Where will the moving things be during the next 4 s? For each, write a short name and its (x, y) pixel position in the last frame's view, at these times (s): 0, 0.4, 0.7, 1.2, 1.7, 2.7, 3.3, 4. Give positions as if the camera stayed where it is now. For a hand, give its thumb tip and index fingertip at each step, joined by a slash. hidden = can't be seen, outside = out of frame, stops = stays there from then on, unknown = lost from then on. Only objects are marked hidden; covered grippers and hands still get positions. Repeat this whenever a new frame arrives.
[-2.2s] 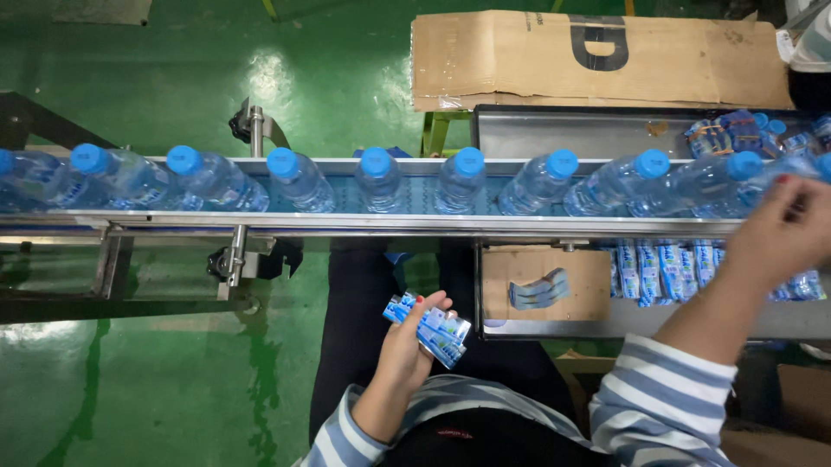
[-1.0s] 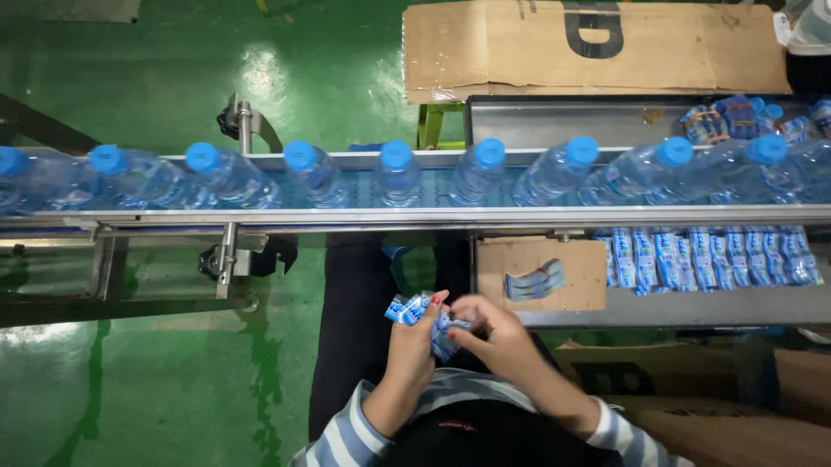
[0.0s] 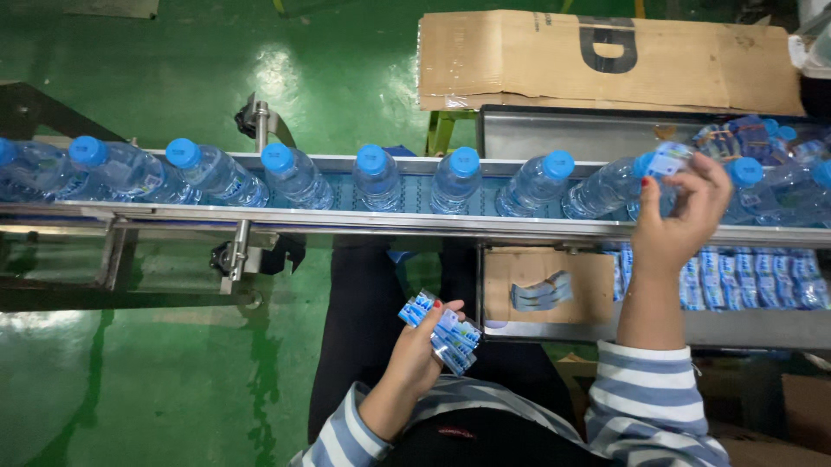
blue bottle sleeve label: (667, 161) (557, 192) (481, 197) stops
blue bottle sleeve label: hidden hidden hidden (455, 325) (710, 185) (547, 199) stops
blue bottle sleeve label: hidden hidden hidden hidden hidden hidden (450, 327) (642, 182)
right hand: (649, 178)/(664, 180) (552, 200)/(619, 147) (509, 278)/(541, 238) (462, 332)/(457, 324) (715, 202)/(699, 201) (539, 229)/(605, 183) (465, 324)/(460, 312) (654, 187)/(678, 194)

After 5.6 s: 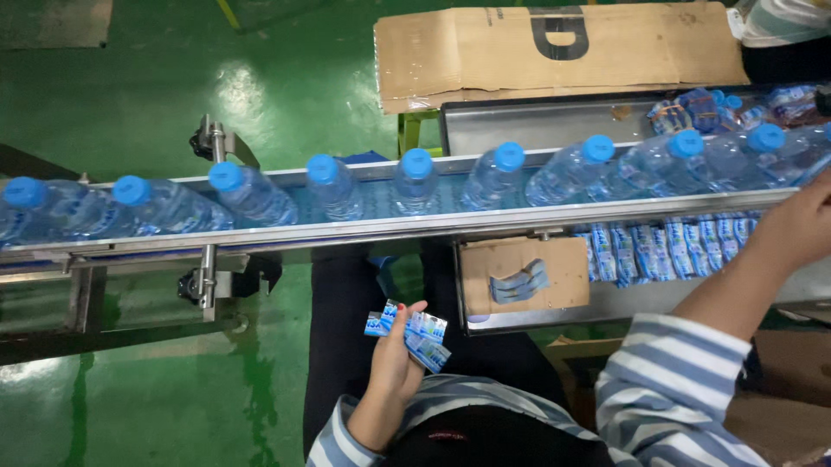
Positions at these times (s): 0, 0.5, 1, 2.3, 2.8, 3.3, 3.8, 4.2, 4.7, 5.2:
bunch of blue sleeve labels: (409, 333) (405, 332) (423, 331) (419, 328) (417, 329) (417, 327) (417, 331) (431, 330) (430, 327) (427, 324)
blue bottle sleeve label: (817, 171) outside (797, 137) (736, 168) stops
blue bottle sleeve label: hidden hidden hidden (452, 325) (448, 327) (452, 327) (456, 317) (726, 179) (609, 169) (544, 179)
left hand: (401, 307)/(424, 304) (402, 308)/(417, 311) (421, 304)/(436, 307) (440, 314)/(443, 309) (440, 312)/(442, 309) (442, 314)/(443, 309) (424, 308)/(434, 306) (427, 310)/(449, 300) (425, 303)/(448, 298) (430, 304)/(444, 303)
right hand: outside outside (787, 132)/(769, 171) (454, 335)/(449, 321) (456, 332)/(456, 331) (455, 334)/(451, 326) (479, 314)/(476, 316) (727, 191)/(717, 198) (592, 175)/(657, 138) (526, 261)/(558, 220)

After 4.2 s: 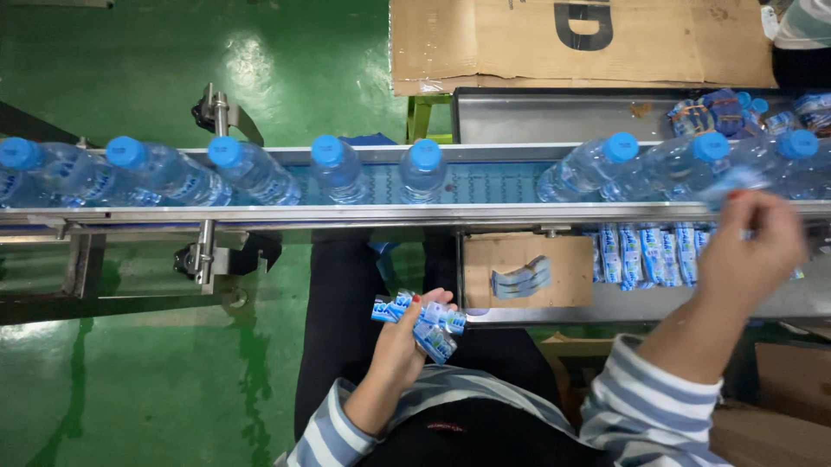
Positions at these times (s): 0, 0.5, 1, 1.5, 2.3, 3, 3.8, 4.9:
bunch of blue sleeve labels: (419, 320) (419, 317) (416, 313) (412, 316) (413, 321) (425, 319) (402, 314) (406, 319)
blue bottle sleeve label: (734, 185) (614, 168) (545, 174) stops
blue bottle sleeve label: hidden hidden hidden (447, 319) (473, 290) (529, 140) (401, 177) (401, 177)
blue bottle sleeve label: hidden hidden hidden hidden hidden hidden (416, 311) (493, 122)
left hand: (417, 300)/(440, 291) (415, 293)/(439, 289) (420, 294)/(435, 294) (426, 298)/(437, 295) (419, 301)/(432, 295) (422, 293)/(444, 291) (412, 290)/(419, 284) (406, 303)/(428, 288)
right hand: (734, 199)/(723, 205) (596, 172)/(666, 138) (520, 258)/(556, 217) (444, 324)/(447, 315) (496, 296)/(492, 297) (532, 159)/(531, 165) (422, 318)/(424, 302) (517, 134)/(512, 141)

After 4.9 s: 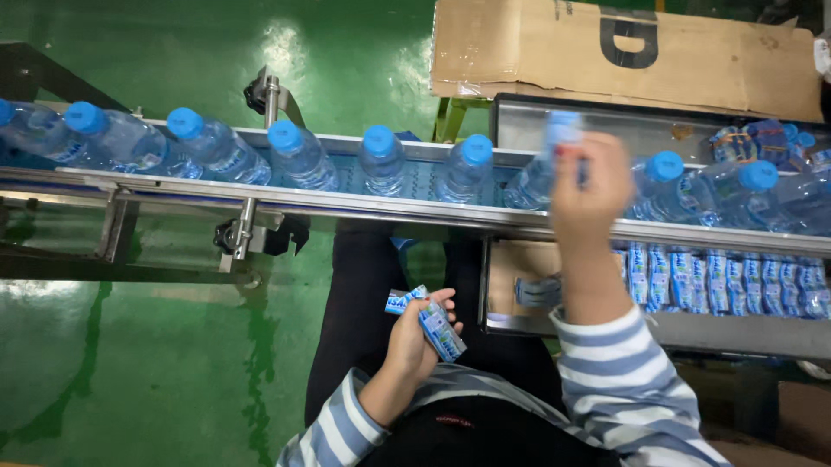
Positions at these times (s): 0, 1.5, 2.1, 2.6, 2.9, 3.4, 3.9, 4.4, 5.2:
blue bottle sleeve label: (562, 134) (228, 162) (228, 162) (228, 162) (228, 162) (228, 162) (228, 162) hidden hidden
blue bottle sleeve label: hidden (449, 304) (622, 236) (478, 320) (542, 281) (560, 180) (495, 183) stops
blue bottle sleeve label: hidden hidden hidden hidden hidden hidden (452, 320) (453, 330) (507, 179)
left hand: (429, 303)/(452, 291) (429, 293)/(437, 289) (450, 302)/(457, 305) (462, 300)/(456, 300) (444, 298)/(443, 296) (437, 294)/(437, 293) (445, 300)/(434, 296) (455, 308)/(442, 309) (433, 296)/(459, 294)
right hand: (568, 148)/(561, 153) (452, 306)/(453, 296) (614, 260)/(615, 262) (467, 318)/(471, 308) (566, 261)/(561, 270) (546, 183)/(604, 152) (448, 326)/(449, 303) (453, 345)/(453, 336) (500, 180)/(543, 146)

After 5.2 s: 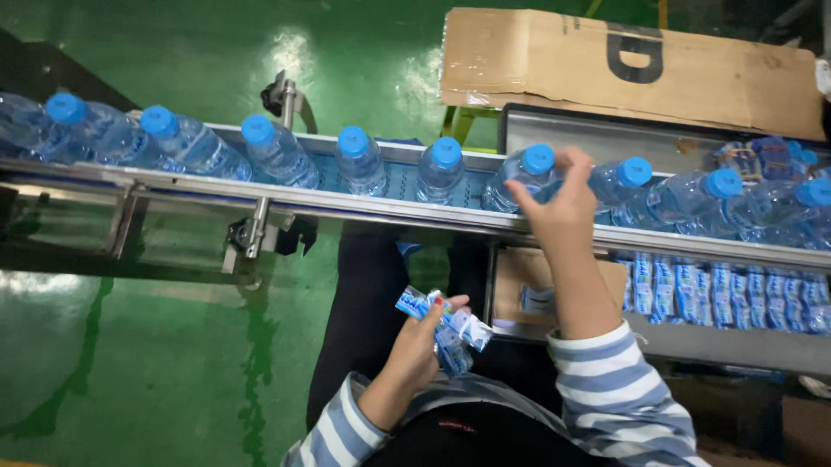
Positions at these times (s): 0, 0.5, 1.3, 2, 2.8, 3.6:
bunch of blue sleeve labels: (444, 324) (411, 316) (435, 321) stops
blue bottle sleeve label: (517, 185) (459, 182) stops
blue bottle sleeve label: hidden hidden (786, 217) (719, 194) (587, 195) (587, 195)
left hand: (440, 299)/(465, 298) (428, 289)/(433, 286) (434, 297)/(459, 298) stops
right hand: (509, 187)/(553, 154) (443, 308)/(454, 281) (819, 230)/(789, 257) (717, 194)/(740, 206) (552, 261)/(587, 234) (469, 328)/(467, 325)

